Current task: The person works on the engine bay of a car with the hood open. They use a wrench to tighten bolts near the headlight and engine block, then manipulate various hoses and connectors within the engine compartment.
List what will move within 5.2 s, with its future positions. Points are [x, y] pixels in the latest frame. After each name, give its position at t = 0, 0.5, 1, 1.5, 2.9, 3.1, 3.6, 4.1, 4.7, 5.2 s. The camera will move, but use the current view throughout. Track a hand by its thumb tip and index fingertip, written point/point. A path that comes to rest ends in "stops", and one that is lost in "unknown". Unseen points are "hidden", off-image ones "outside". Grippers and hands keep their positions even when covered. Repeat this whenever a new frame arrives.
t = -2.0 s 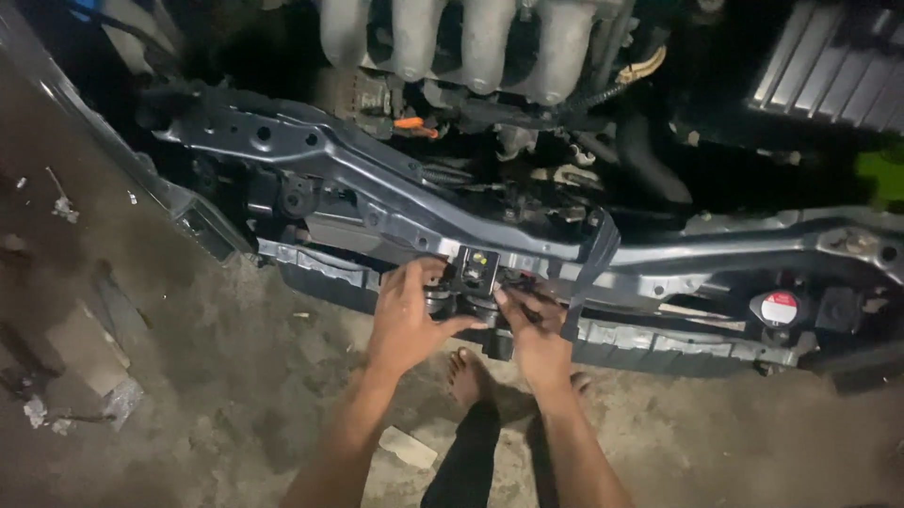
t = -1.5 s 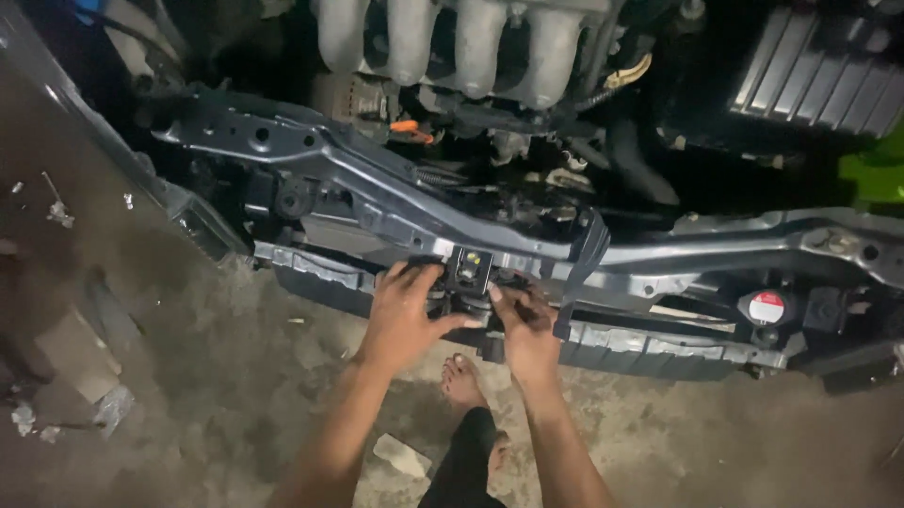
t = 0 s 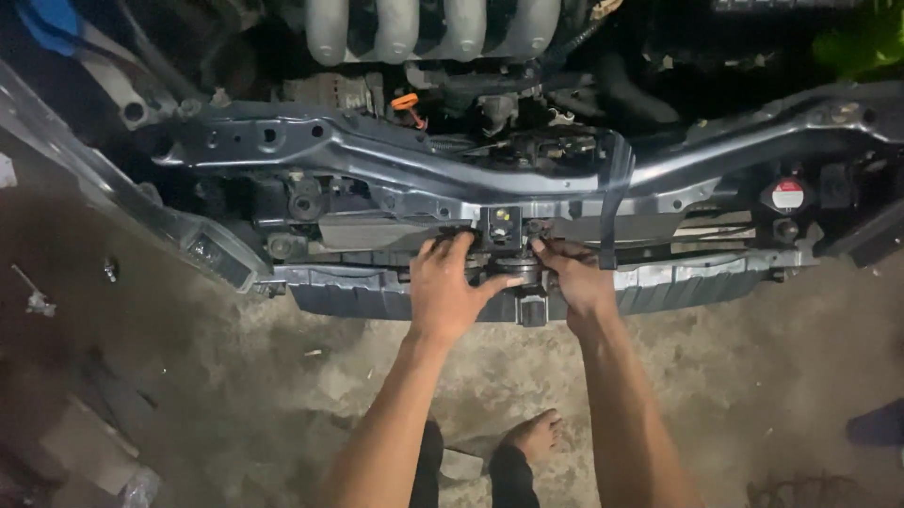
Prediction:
left hand: [515, 279]/[471, 237] [516, 277]/[471, 238] [514, 278]/[471, 235] [511, 280]/[469, 240] [478, 223]/[470, 221] [432, 217]/[424, 227] [393, 214]/[396, 211] [378, 199]/[384, 218] [445, 111]/[438, 129] [444, 110]/[437, 128]
right hand: [534, 241]/[535, 250] [533, 240]/[543, 252] [529, 249]/[533, 259] [546, 239]/[554, 235] [501, 230]/[519, 221] [495, 229]/[513, 222] [499, 230]/[508, 225] [489, 224]/[506, 222] [512, 103]/[512, 93] [451, 131]/[460, 132]

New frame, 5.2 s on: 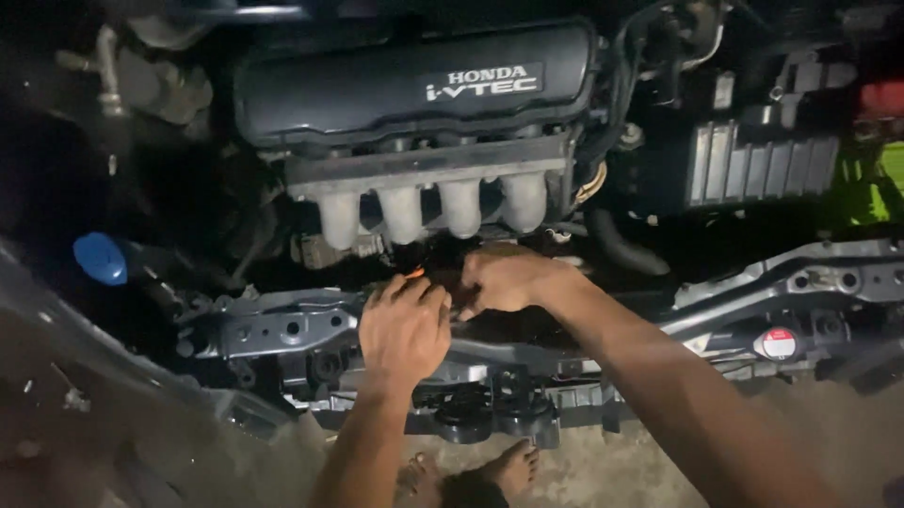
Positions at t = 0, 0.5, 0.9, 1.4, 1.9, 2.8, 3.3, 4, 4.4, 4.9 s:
left hand: [446, 296]/[441, 305] [450, 299]/[442, 297] [445, 309]/[443, 305] [448, 302]/[443, 298] [448, 298]/[443, 297] [445, 306]/[444, 307] [446, 305]/[442, 301] [436, 308]/[436, 298] [408, 330]/[410, 308] [250, 289]/[212, 266]
right hand: [454, 313]/[462, 297] [490, 307]/[505, 281] [506, 290]/[510, 273] [609, 281]/[615, 286] [647, 296]/[661, 302] [682, 300]/[682, 303] [717, 301]/[744, 268] [473, 319]/[485, 319] [455, 331]/[477, 333] [449, 313]/[471, 316]

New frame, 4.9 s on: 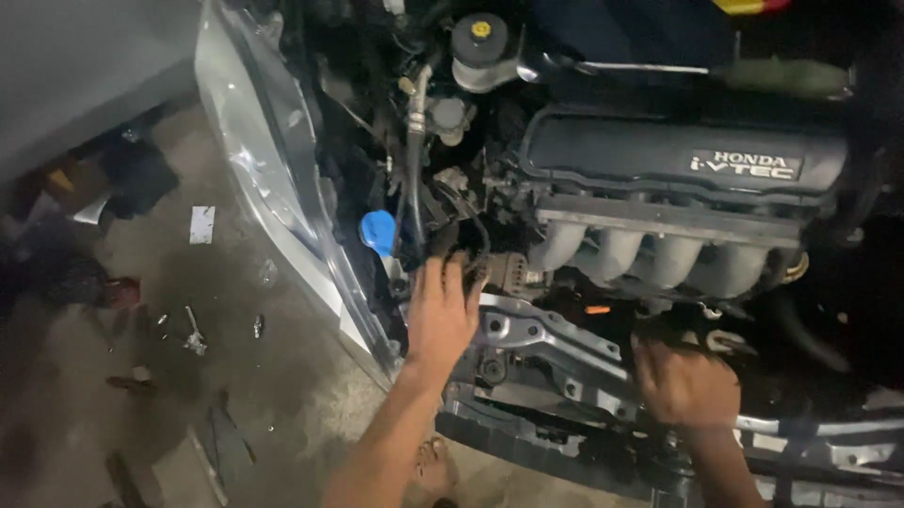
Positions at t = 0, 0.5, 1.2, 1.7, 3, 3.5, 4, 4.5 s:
left hand: [482, 283]/[460, 257] [461, 276]/[459, 257] [455, 270]/[458, 261] [465, 274]/[469, 264] [393, 294]/[398, 285] [387, 292]/[379, 293] [388, 298]/[381, 292] [387, 300]/[382, 291]
right hand: [636, 351]/[647, 361] [489, 245]/[495, 283] [485, 231]/[504, 247] [471, 199]/[476, 207] [448, 273]/[464, 298] [445, 271]/[453, 277] [443, 274]/[454, 280] [449, 270]/[457, 286]

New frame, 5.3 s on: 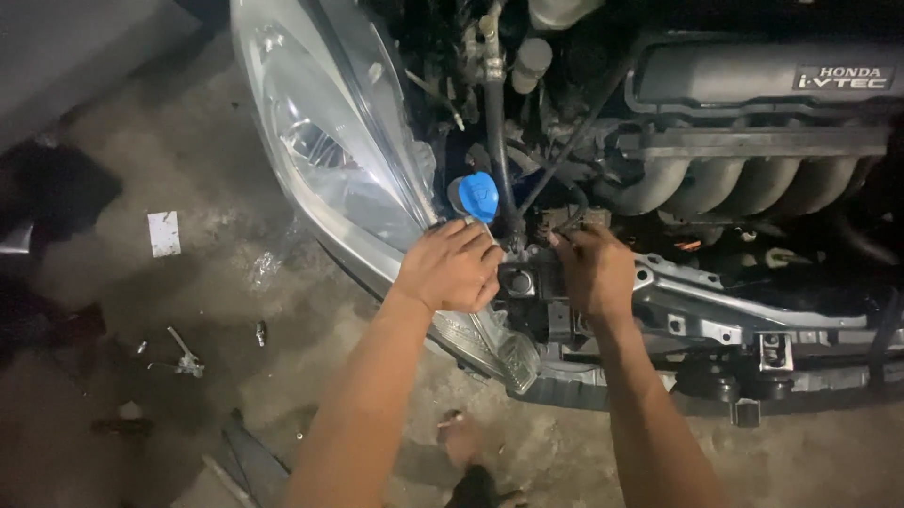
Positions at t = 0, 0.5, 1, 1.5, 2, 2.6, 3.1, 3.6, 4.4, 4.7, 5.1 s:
left hand: [499, 271]/[486, 263] [502, 277]/[490, 257] [420, 110]/[424, 88] [408, 153]/[407, 137] [397, 123]/[409, 127] [386, 107]/[407, 107] [403, 86]/[414, 67] outside/[372, 4] outside outside outside
right hand: [555, 235]/[565, 257] [551, 239]/[560, 252] [584, 240]/[584, 221] [400, 5]/[401, 12] [424, 46]/[428, 58] [421, 38]/[430, 64] [439, 53]/[432, 21] [435, 53]/[450, 55] outside/[425, 17] [420, 20]/[433, 33] [426, 28]/[435, 42]

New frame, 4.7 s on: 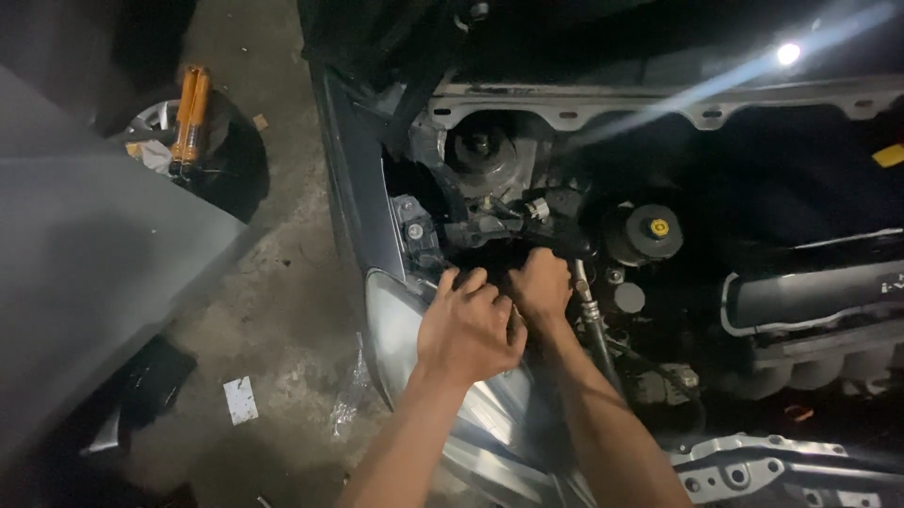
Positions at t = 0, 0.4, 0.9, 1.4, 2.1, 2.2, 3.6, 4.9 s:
left hand: [514, 315]/[500, 323] [514, 314]/[500, 326] [515, 317]/[499, 325] [514, 320]/[496, 329] [500, 299]/[494, 275] [489, 290]/[481, 262] [412, 219]/[416, 210] [413, 230]/[421, 224]
right hand: [513, 276]/[522, 277] [518, 279]/[522, 279] [528, 283]/[534, 268] [553, 231]/[536, 201] [492, 213]/[493, 215] [485, 210]/[483, 215] [460, 275]/[464, 278] [443, 262]/[478, 275]

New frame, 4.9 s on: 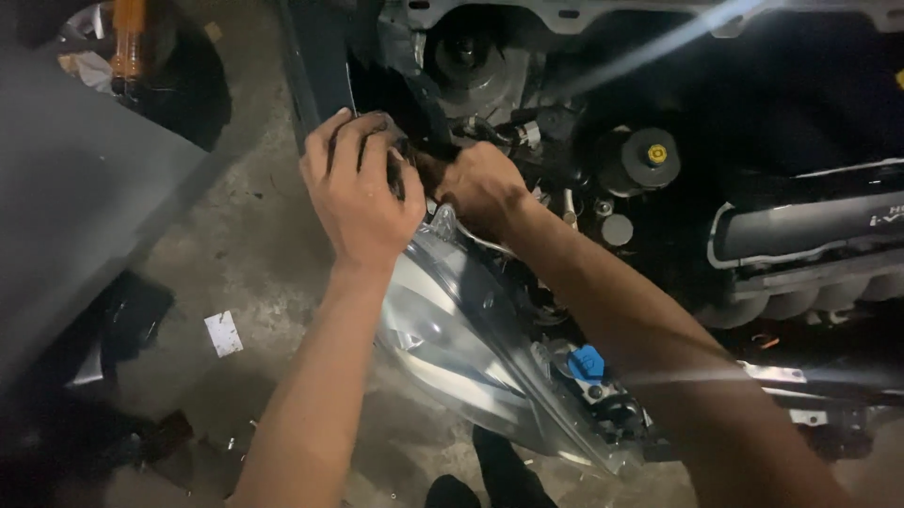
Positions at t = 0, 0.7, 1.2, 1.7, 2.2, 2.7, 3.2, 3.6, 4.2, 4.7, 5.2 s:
left hand: [388, 149]/[397, 142] [393, 149]/[401, 143] [388, 148]/[396, 144] [390, 148]/[393, 142] [393, 148]/[400, 140] [389, 144]/[401, 140] [388, 145]/[400, 141] [391, 144]/[401, 145] [445, 194]/[440, 158] outside [874, 131]/outside
right hand: [425, 189]/[462, 204] [441, 172]/[460, 189] [448, 173]/[474, 193] [442, 193]/[434, 168] [498, 140]/[503, 113] [509, 145]/[511, 139] [527, 159]/[515, 142] [545, 165]/[536, 154] [636, 499]/[614, 463] outside outside

